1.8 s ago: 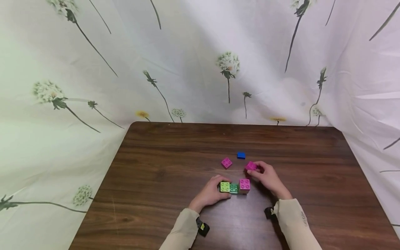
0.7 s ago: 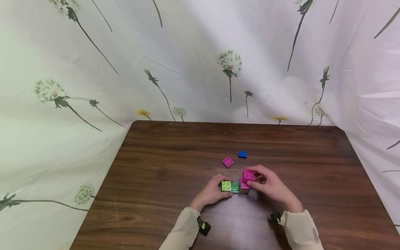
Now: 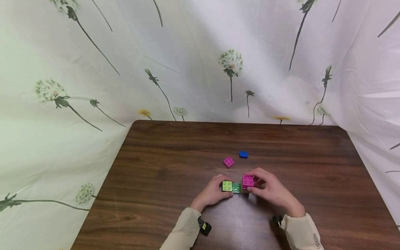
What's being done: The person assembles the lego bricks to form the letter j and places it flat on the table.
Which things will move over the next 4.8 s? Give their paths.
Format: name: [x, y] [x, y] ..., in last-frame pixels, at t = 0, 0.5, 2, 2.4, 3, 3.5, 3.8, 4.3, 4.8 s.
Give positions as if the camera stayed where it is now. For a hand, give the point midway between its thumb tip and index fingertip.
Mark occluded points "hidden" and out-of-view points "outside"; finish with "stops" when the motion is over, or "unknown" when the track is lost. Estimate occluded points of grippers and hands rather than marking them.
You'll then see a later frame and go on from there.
right hand: [237, 182] [238, 183] [237, 182] [237, 183] [236, 183] [236, 183] [236, 183] [237, 182] [243, 174]

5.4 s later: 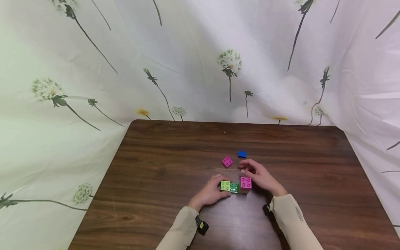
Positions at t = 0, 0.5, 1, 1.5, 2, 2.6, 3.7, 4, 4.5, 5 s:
magenta square lego brick: [227, 162] [227, 162] [227, 162] [228, 166] [233, 167] [234, 168] [235, 166] [235, 167] [238, 166] [246, 161]
right hand: [232, 167] [225, 165] [220, 163] [222, 165] [227, 169] [226, 170] [227, 169] [227, 169] [230, 168] [237, 160]

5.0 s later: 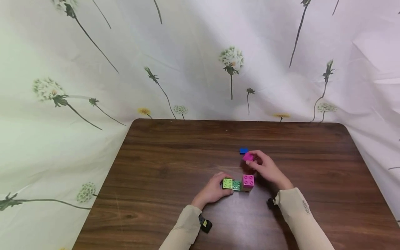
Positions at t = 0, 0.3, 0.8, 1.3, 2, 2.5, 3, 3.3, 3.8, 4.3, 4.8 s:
magenta square lego brick: [248, 158] [251, 153] [255, 153] [253, 165] [250, 174] [250, 179] stops
right hand: [239, 158] [242, 154] [246, 154] [244, 167] [240, 176] [239, 181] stops

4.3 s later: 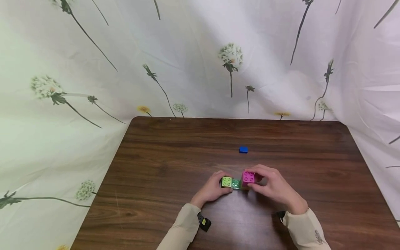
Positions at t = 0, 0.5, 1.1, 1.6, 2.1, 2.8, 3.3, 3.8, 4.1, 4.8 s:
magenta square lego brick: hidden hidden hidden hidden hidden hidden hidden [248, 179] [249, 177] [250, 169]
magenta square lego brick: [249, 177] [248, 178] [248, 178] [249, 177] [249, 177] [248, 178] [248, 174] [249, 172] [249, 170] [250, 162]

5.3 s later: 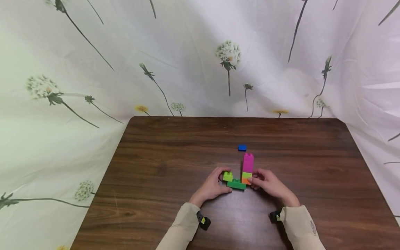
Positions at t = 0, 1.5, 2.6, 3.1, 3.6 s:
right hand: [241, 177] [239, 177] [237, 146] stops

